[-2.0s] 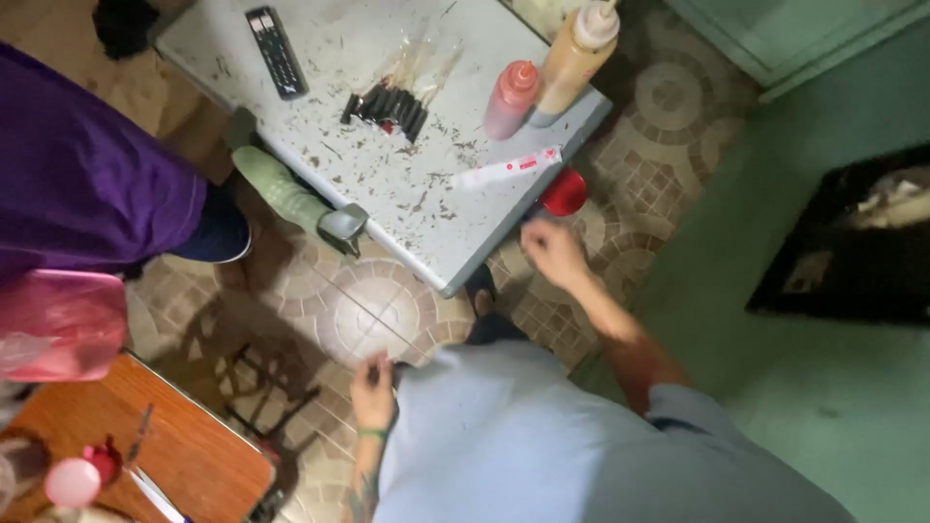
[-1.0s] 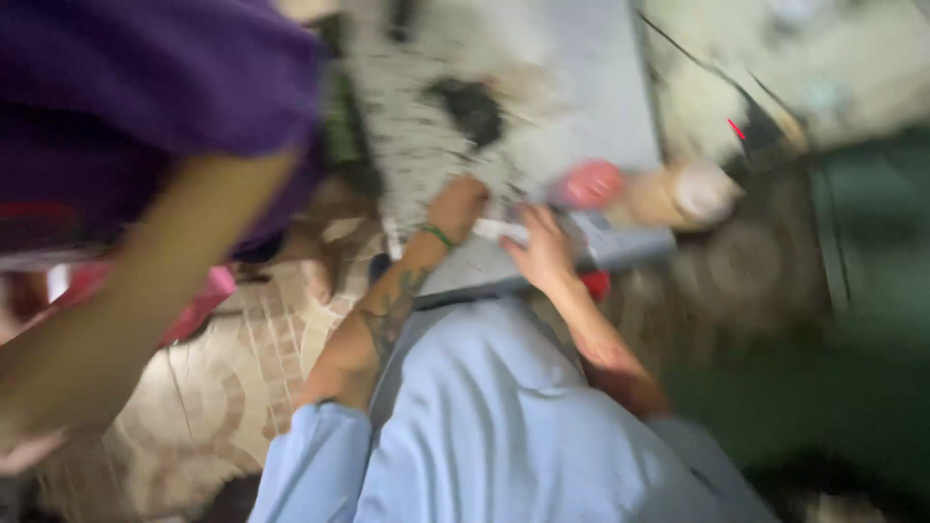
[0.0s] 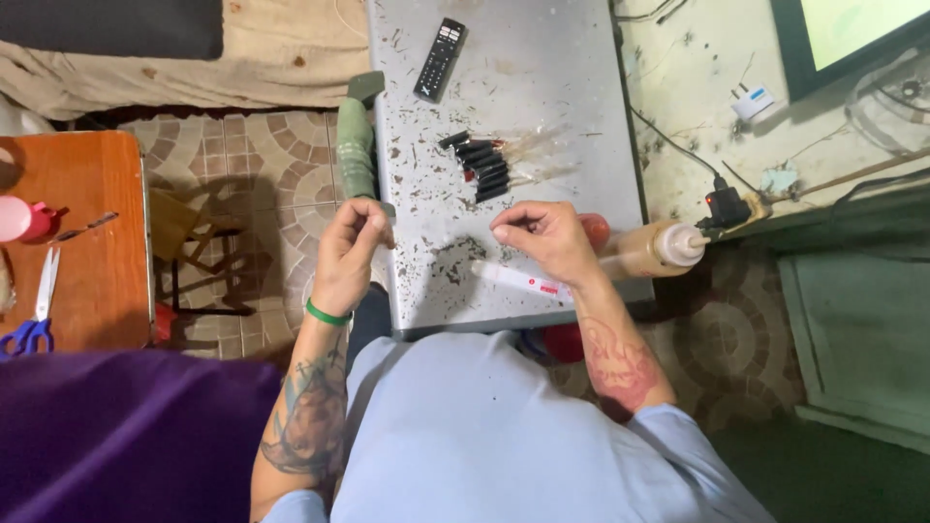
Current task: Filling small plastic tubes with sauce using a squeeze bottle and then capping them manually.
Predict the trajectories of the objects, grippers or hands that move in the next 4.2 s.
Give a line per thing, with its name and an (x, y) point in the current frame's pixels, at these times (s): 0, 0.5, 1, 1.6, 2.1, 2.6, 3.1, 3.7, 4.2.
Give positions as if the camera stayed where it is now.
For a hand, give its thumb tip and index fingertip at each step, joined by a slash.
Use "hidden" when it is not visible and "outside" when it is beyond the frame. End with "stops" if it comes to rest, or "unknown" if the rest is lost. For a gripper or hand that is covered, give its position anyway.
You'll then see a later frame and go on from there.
large squeeze bottle of brown sauce: (651, 250) (651, 250) (651, 250) (651, 250) (651, 250) (651, 250) (689, 262) (639, 271) (632, 271)
small clear plastic tube bag: (436, 237) (449, 227) (381, 244) (494, 259) (486, 261) (469, 271) (496, 244) (549, 248) (547, 250)
left hand: (377, 214)/(384, 218) (395, 232)/(396, 224) (358, 239)/(361, 243) (493, 258)/(483, 235) (491, 262)/(484, 269) (461, 260)/(465, 270) (491, 233)/(494, 248) (539, 242)/(545, 249) (538, 246)/(540, 246)
right hand: (490, 233)/(488, 223) (507, 212)/(505, 222) (525, 262)/(527, 261) (501, 276)/(508, 220) (490, 246)/(498, 271) (583, 299)/(598, 294) (639, 271)/(694, 249) (639, 306)/(666, 228) (634, 305)/(654, 227)

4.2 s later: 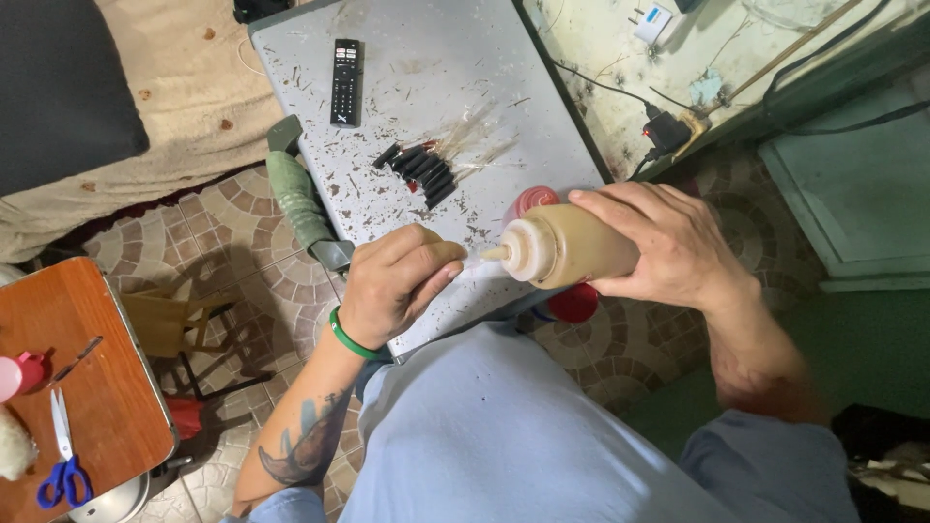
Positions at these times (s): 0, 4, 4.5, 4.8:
small clear plastic tube bag: (469, 261) (370, 164) (391, 162) (407, 155)
left hand: (458, 261)/(463, 259) (354, 84)/(383, 89) (392, 86)/(405, 115) (398, 83)/(412, 112)

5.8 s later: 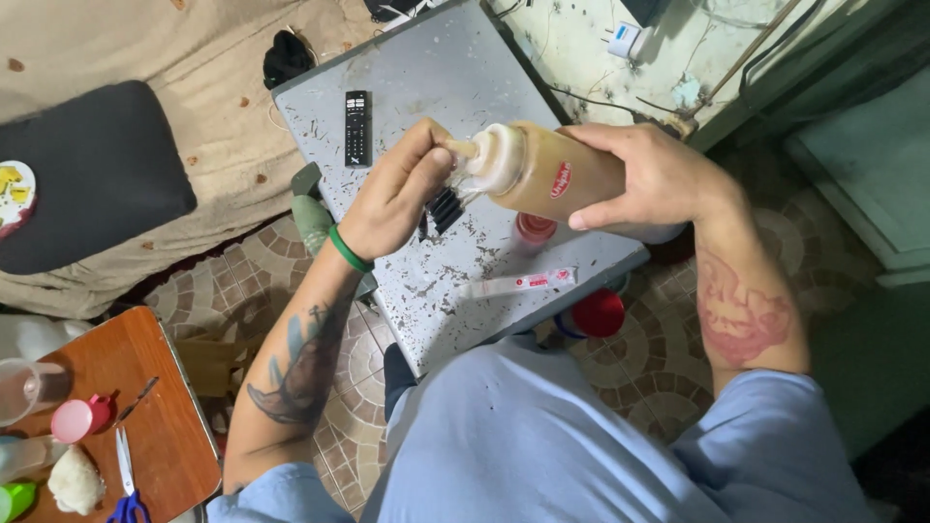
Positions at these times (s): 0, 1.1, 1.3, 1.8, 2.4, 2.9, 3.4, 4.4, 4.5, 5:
large squeeze bottle of brown sauce: (549, 171) (580, 197) stops
black remote control: (357, 128) (357, 128) (357, 128) (357, 128) (357, 128) (355, 134) (314, 133) (393, 198) (385, 198) (374, 173)
small clear plastic tube bag: (426, 215) (420, 268) (387, 275) (291, 263) (269, 252) hidden hidden (285, 324) (282, 326) (278, 334)
left hand: (443, 149)/(458, 166) (423, 267)/(417, 260) (410, 279)/(391, 265) (303, 266)/(312, 268) (278, 248)/(292, 245) (262, 321)/(282, 322) (261, 328)/(278, 327) (268, 316)/(283, 318) (267, 318)/(282, 320) (260, 326)/(275, 324)
right hand: (571, 228)/(553, 143) (479, 292)/(500, 236) (384, 273)/(382, 269) (267, 256)/(284, 257) (257, 239)/(260, 246) (364, 125)/(321, 110) (318, 156)/(323, 124) (381, 176)/(375, 169) (374, 177)/(365, 175) (363, 158)/(353, 150)

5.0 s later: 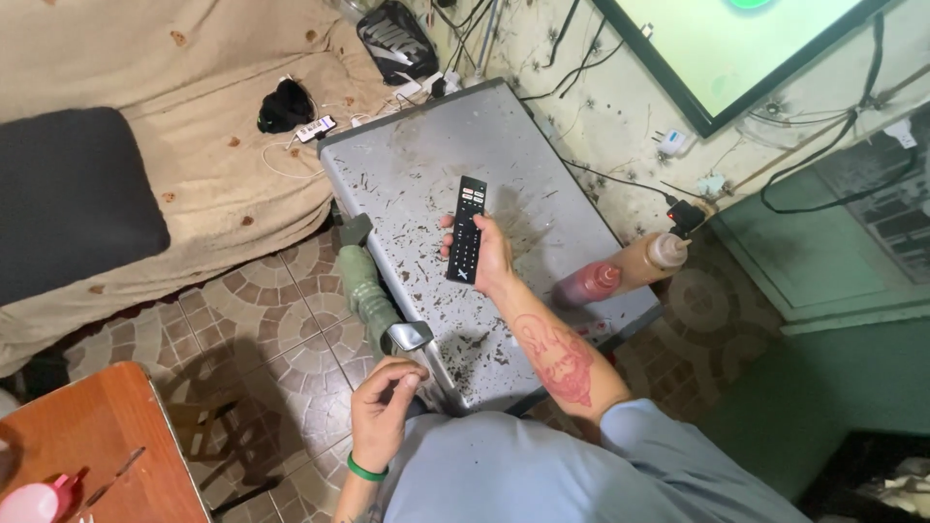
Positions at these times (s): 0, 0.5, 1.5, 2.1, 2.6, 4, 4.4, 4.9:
black remote control: (466, 230) (468, 205) (468, 210) (468, 213) (467, 214) (471, 216) (468, 217) (408, 225)
right hand: (474, 216)/(457, 208) (476, 191)/(457, 186) (476, 197)/(464, 188) (474, 200)/(462, 192) (474, 198)/(460, 193) (469, 202)/(459, 192) (467, 203)/(457, 193) (400, 215)/(402, 213)

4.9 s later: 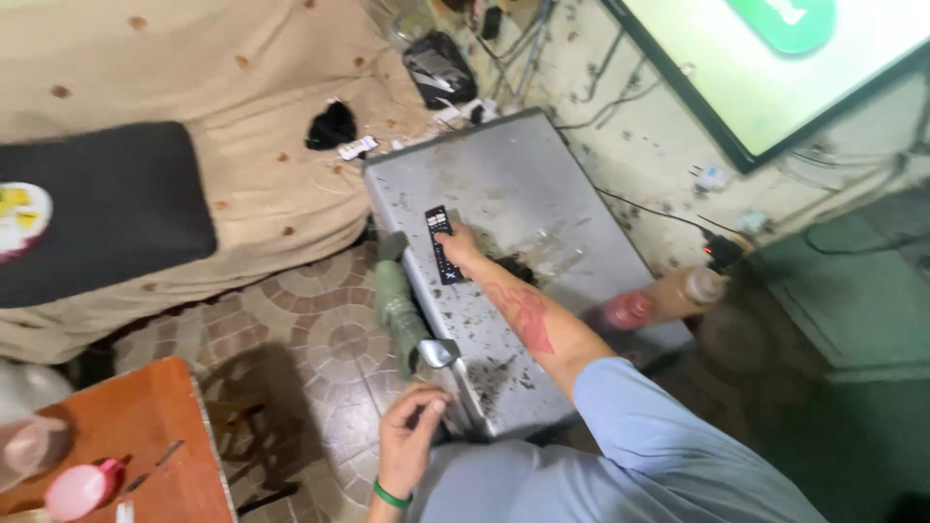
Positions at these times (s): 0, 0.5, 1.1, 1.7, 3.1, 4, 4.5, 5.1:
black remote control: (443, 244) (444, 221) stops
small clear plastic tube bag: hidden hidden (526, 355) (627, 317) (648, 302) (641, 349) (636, 354) (627, 352)
left hand: (441, 401)/(450, 404) (418, 412)/(427, 414) (535, 347)/(535, 345) (620, 302)/(624, 308) (613, 316)/(618, 322) (645, 353)/(650, 374) (618, 348)/(639, 356) (613, 348)/(631, 337)
right hand: (436, 234)/(438, 233) (436, 213)/(452, 214) (545, 351)/(542, 341) (631, 298)/(631, 305) (697, 255)/(706, 264) (659, 341)/(662, 334) (652, 349)/(668, 340) (634, 347)/(640, 340)

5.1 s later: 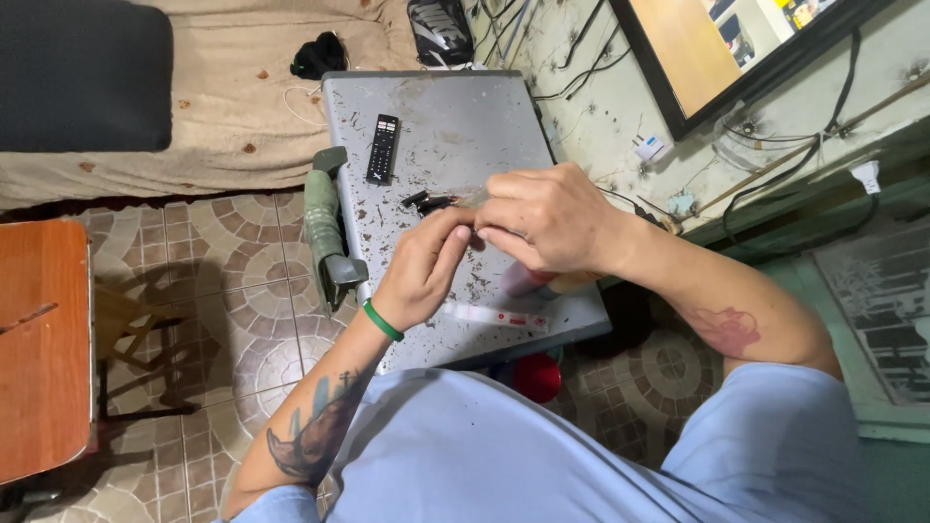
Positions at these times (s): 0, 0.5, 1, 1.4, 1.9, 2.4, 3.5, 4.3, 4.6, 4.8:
small clear plastic tube bag: (475, 237) (470, 241) (459, 246) (478, 230) (534, 226) (487, 240) (423, 233) (350, 305) (418, 293) (431, 289)
left hand: (461, 228)/(486, 226) (475, 246)/(479, 246) (479, 246)/(473, 236) (476, 240)/(472, 239) (497, 253)/(493, 258) (506, 205)/(509, 194) (416, 235)/(410, 241) (359, 301)/(360, 298) (415, 296)/(418, 292) (425, 275)/(430, 275)
right hand: (480, 229)/(492, 228) (474, 236)/(490, 239) (468, 239)/(483, 241) (500, 224)/(515, 225) (583, 207)/(570, 210) (475, 264)/(465, 272) (426, 222)/(420, 217) (351, 288)/(369, 290) (412, 285)/(429, 285) (469, 270)/(448, 247)

